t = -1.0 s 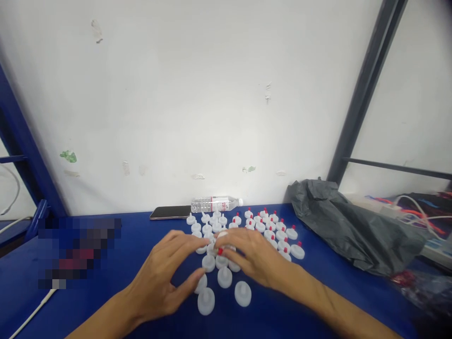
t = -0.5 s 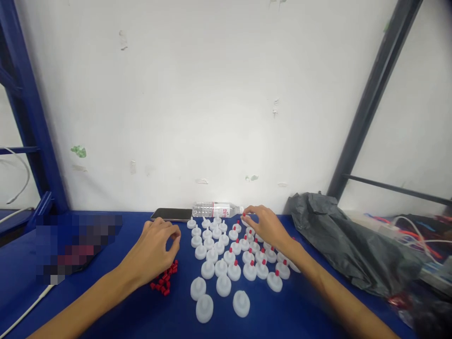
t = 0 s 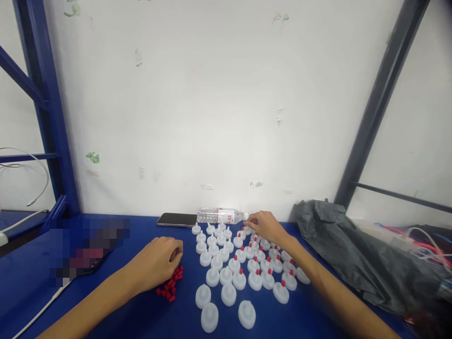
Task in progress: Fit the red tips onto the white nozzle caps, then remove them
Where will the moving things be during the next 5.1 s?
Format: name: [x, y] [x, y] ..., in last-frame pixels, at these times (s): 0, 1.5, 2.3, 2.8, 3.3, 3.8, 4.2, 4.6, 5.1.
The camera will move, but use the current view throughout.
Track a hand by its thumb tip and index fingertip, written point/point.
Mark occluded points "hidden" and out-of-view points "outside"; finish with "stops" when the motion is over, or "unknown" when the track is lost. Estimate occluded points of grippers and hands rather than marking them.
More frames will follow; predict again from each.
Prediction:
white nozzle cap: hidden [223, 242] [218, 262] [214, 260] [212, 263] [249, 231] [248, 237] [247, 237] hidden
left hand: [179, 253]/[177, 263] [189, 263]/[190, 265] [207, 260]/[215, 262] [204, 260]/[205, 270] [204, 264]/[200, 279] [186, 244]/[185, 249] [189, 255]/[185, 259] [189, 265]/[184, 267] [187, 262]/[187, 263]
right hand: [245, 223]/[247, 227] [228, 249]/[222, 244] [220, 270]/[212, 259] [216, 274]/[212, 267] [220, 273]/[210, 276] [250, 226]/[243, 223] [251, 233]/[250, 237] [249, 233]/[253, 241] [243, 243]/[250, 255]

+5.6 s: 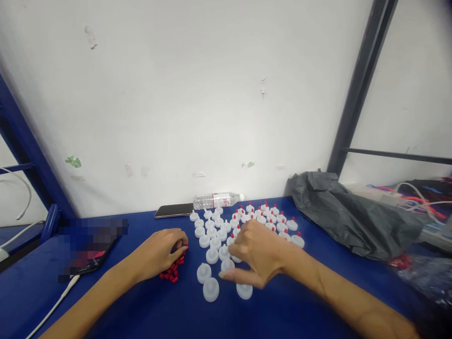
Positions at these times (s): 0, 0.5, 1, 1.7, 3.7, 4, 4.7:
white nozzle cap: [244, 290] hidden hidden [239, 281] [215, 251] stops
left hand: [186, 246]/[185, 249] [187, 246]/[187, 248] [191, 248]/[189, 251] [194, 243]/[193, 246] [204, 253]/[212, 250] [202, 254]/[209, 249] [203, 251]/[208, 245]
right hand: [224, 274]/[246, 263] [227, 283]/[238, 285] [222, 284]/[233, 285] [226, 286]/[245, 278] [212, 260]/[221, 252] [212, 261]/[220, 252] [213, 261]/[214, 250]

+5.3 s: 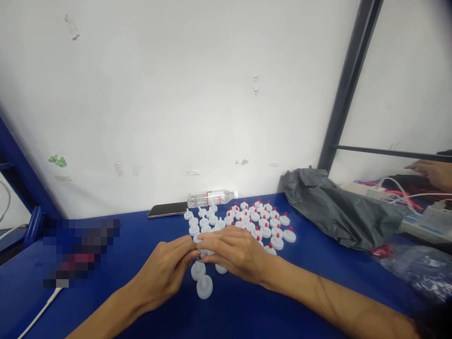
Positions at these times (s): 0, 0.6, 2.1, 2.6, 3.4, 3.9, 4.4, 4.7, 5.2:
white nozzle cap: [204, 248] [202, 252] [235, 231] [234, 230] hidden hidden hidden hidden hidden
small red tip: hidden hidden hidden hidden hidden hidden hidden [188, 230] [199, 237]
left hand: [194, 253]/[193, 266] [200, 252]/[200, 265] [190, 246]/[189, 258] [189, 245]/[191, 254] [178, 237]/[188, 223] [183, 246]/[175, 251] [189, 240]/[184, 244] [189, 235]/[192, 232] [197, 239]/[202, 237]
right hand: [205, 264]/[200, 249] [204, 265]/[195, 244] [232, 228]/[236, 230] [229, 231]/[234, 229] [224, 230]/[216, 221] [224, 233]/[216, 223] [222, 229]/[217, 215] [216, 242]/[207, 236] [212, 253]/[206, 251]

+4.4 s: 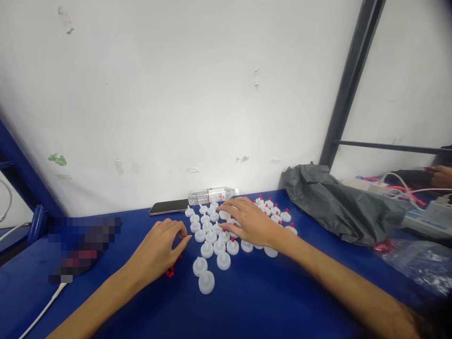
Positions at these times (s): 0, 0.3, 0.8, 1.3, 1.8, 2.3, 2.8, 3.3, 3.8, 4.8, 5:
white nozzle cap: hidden [210, 234] [208, 235] [206, 231] [206, 246] [207, 250] [207, 248] [205, 246] [223, 212] hidden hidden
small red tip: hidden [189, 226] [200, 233] [197, 231] [197, 242] hidden hidden hidden [217, 205] hidden hidden
left hand: [190, 236]/[185, 240] [190, 231]/[193, 228] [197, 235]/[203, 234] [196, 237]/[201, 229] [195, 243]/[194, 258] [197, 248]/[195, 265] [197, 248]/[193, 267] [197, 245]/[191, 266] [177, 234]/[182, 237] [168, 248]/[167, 256] [168, 248]/[168, 256]
right hand: [223, 225]/[218, 212] [216, 239]/[208, 232] [213, 249]/[207, 247] [214, 241]/[209, 241] [216, 250]/[213, 254] [216, 256]/[213, 261] [217, 247]/[215, 259] [212, 246]/[211, 259] [231, 219]/[216, 216] [209, 204]/[216, 208] [206, 204]/[216, 210]

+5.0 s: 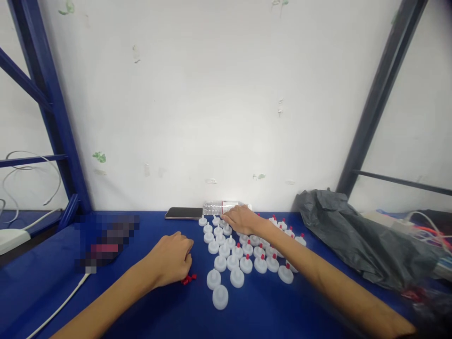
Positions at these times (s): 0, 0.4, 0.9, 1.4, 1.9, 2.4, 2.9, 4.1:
white nozzle cap: hidden hidden hidden [227, 248] [227, 248] [221, 246] [222, 244] [219, 255]
left hand: [185, 254]/[184, 262] [190, 247]/[186, 258] [189, 250]/[188, 258] [191, 250]/[185, 257] [202, 240]/[199, 244] [213, 247]/[218, 247] [213, 248]/[216, 244] [215, 251]/[205, 268]
right hand: [222, 216]/[230, 223] [233, 219]/[234, 213] [231, 243]/[223, 236] [229, 246]/[225, 244] [229, 249]/[222, 245] [225, 254]/[225, 254] [225, 254]/[225, 255] [223, 263]/[222, 265]

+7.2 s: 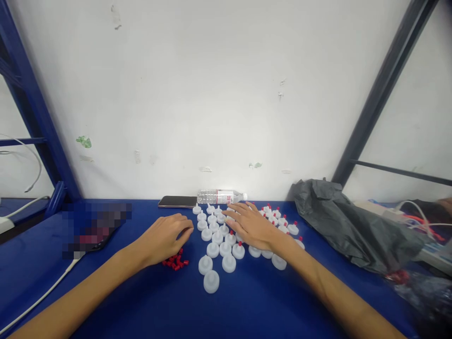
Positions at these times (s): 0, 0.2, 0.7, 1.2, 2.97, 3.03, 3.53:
white nozzle cap: hidden hidden hidden [224, 229] [214, 238] [214, 238] [213, 241]
left hand: [192, 230]/[192, 235] [188, 232]/[187, 238] [184, 248]/[181, 250] [187, 238]/[184, 239] [205, 243]/[199, 243] stops
right hand: [229, 222]/[222, 214] [224, 222]/[217, 218] [228, 217]/[222, 213] [225, 224]/[218, 221] [225, 243]/[216, 254] [225, 243]/[216, 255] [228, 248]/[219, 262]

